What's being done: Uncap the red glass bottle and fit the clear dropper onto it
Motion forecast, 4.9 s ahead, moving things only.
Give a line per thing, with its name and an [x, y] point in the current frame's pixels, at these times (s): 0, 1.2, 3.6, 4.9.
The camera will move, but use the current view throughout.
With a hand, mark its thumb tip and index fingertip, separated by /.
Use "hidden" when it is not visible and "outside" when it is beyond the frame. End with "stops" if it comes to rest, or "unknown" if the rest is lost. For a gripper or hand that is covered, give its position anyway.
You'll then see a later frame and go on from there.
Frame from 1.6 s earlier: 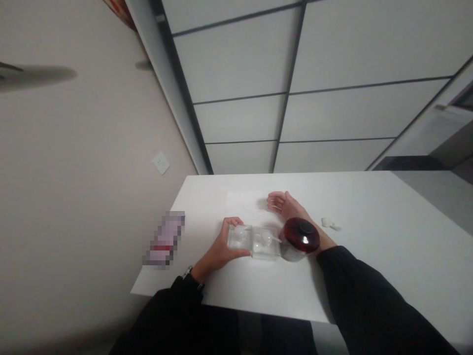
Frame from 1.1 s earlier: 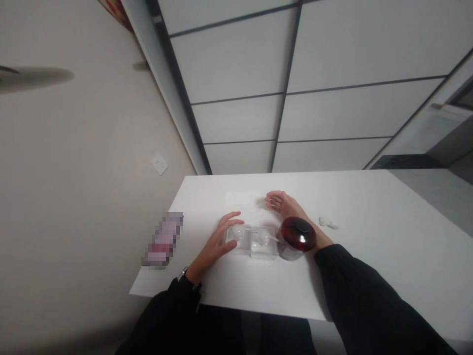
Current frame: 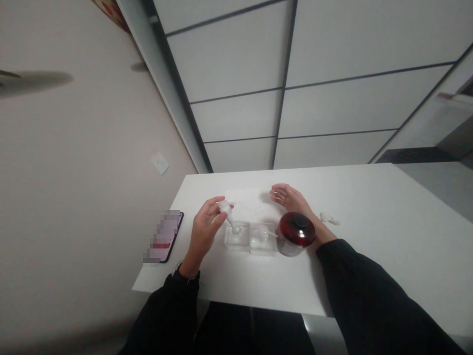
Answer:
white pump dispenser head: [226, 211] [234, 201] stops
left hand: [227, 210]/[224, 200] [236, 194]/[235, 190] [239, 208]/[240, 192] [238, 207]/[242, 192]
right hand: [282, 186]/[274, 189] [281, 187]/[273, 190] [265, 215]/[258, 202] unknown

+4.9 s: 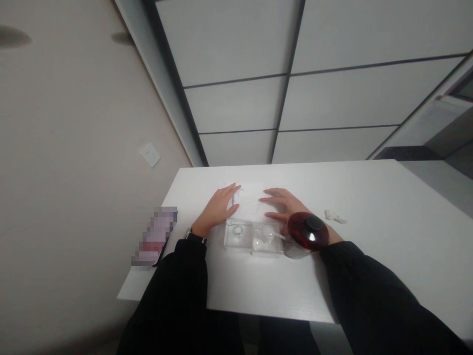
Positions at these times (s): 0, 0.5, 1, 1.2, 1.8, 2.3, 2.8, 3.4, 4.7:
left hand: [237, 205]/[241, 188] [232, 196]/[238, 186] [235, 203]/[236, 185] [234, 202]/[236, 185] [239, 197]/[237, 181] [274, 247]/[277, 223] [269, 247]/[273, 226] [272, 241]/[271, 231] [271, 251]/[273, 232]

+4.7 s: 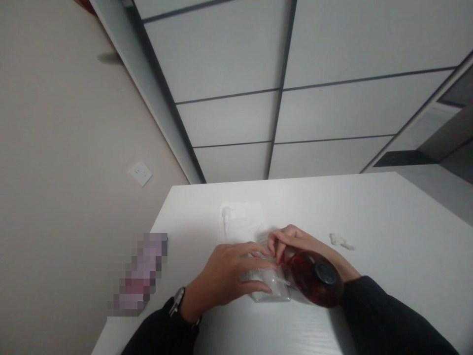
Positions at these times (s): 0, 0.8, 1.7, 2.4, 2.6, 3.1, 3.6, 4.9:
left hand: [274, 296]/[276, 270] [278, 293]/[276, 273] [275, 295]/[279, 270] [282, 308]/[274, 266] [283, 315]/[278, 259] [280, 311]/[277, 248] [277, 305]/[278, 245] [273, 298]/[282, 247]

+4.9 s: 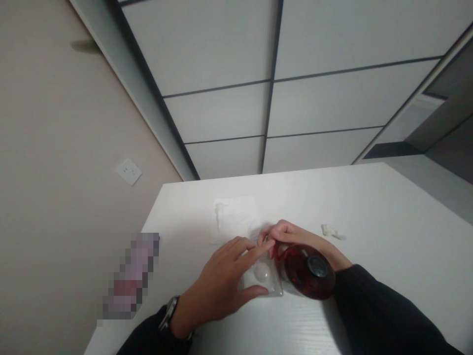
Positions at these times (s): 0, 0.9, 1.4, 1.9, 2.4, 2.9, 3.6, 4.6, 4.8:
white pump dispenser head: [262, 271] [263, 271] [260, 273] [248, 267] [249, 255] [254, 256] [254, 249] [267, 275] [260, 273]
left hand: [265, 292]/[274, 241] [263, 292]/[274, 244] [265, 285]/[269, 236] [255, 278]/[250, 247] [258, 270]/[254, 243] [259, 269]/[253, 245] [254, 257]/[249, 239] [267, 283]/[261, 274] [263, 281]/[266, 261]

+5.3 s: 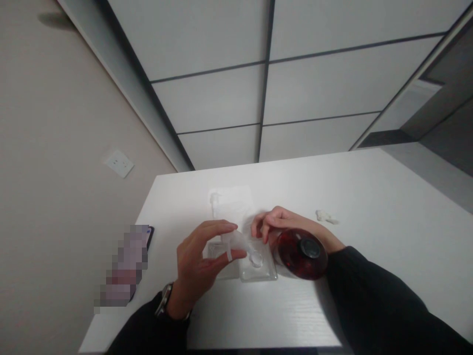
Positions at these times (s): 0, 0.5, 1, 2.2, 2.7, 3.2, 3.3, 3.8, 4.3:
white pump dispenser head: [214, 201] [214, 201] [214, 201] hidden [215, 206] stops
white pump dispenser head: [234, 243] [245, 240] [225, 189] [235, 204] stops
left hand: [244, 251]/[233, 230] [244, 246]/[248, 222] [228, 191]/[226, 175] [232, 203]/[227, 181] [223, 227]/[215, 184] [226, 221]/[225, 191] [225, 220]/[225, 187] [226, 230]/[223, 188] [224, 225]/[222, 185]
right hand: [264, 220]/[266, 244] [266, 220]/[268, 245] [283, 192]/[272, 212] [270, 200]/[259, 205] [271, 201]/[259, 204] [270, 204]/[256, 207] stops

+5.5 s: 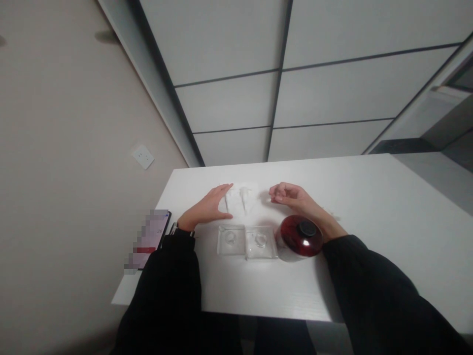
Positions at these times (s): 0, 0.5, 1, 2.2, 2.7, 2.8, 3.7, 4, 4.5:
left hand: [233, 217]/[235, 186] [248, 217]/[248, 189] [248, 216]/[250, 191] [243, 205]/[250, 188] [245, 208]/[249, 188] [245, 209]/[249, 188] [247, 208]/[250, 190] [251, 215]/[251, 186] [250, 216]/[247, 184]
right hand: [273, 199]/[284, 199] [280, 187]/[287, 199] [276, 189]/[294, 196] [287, 180]/[286, 194] stops

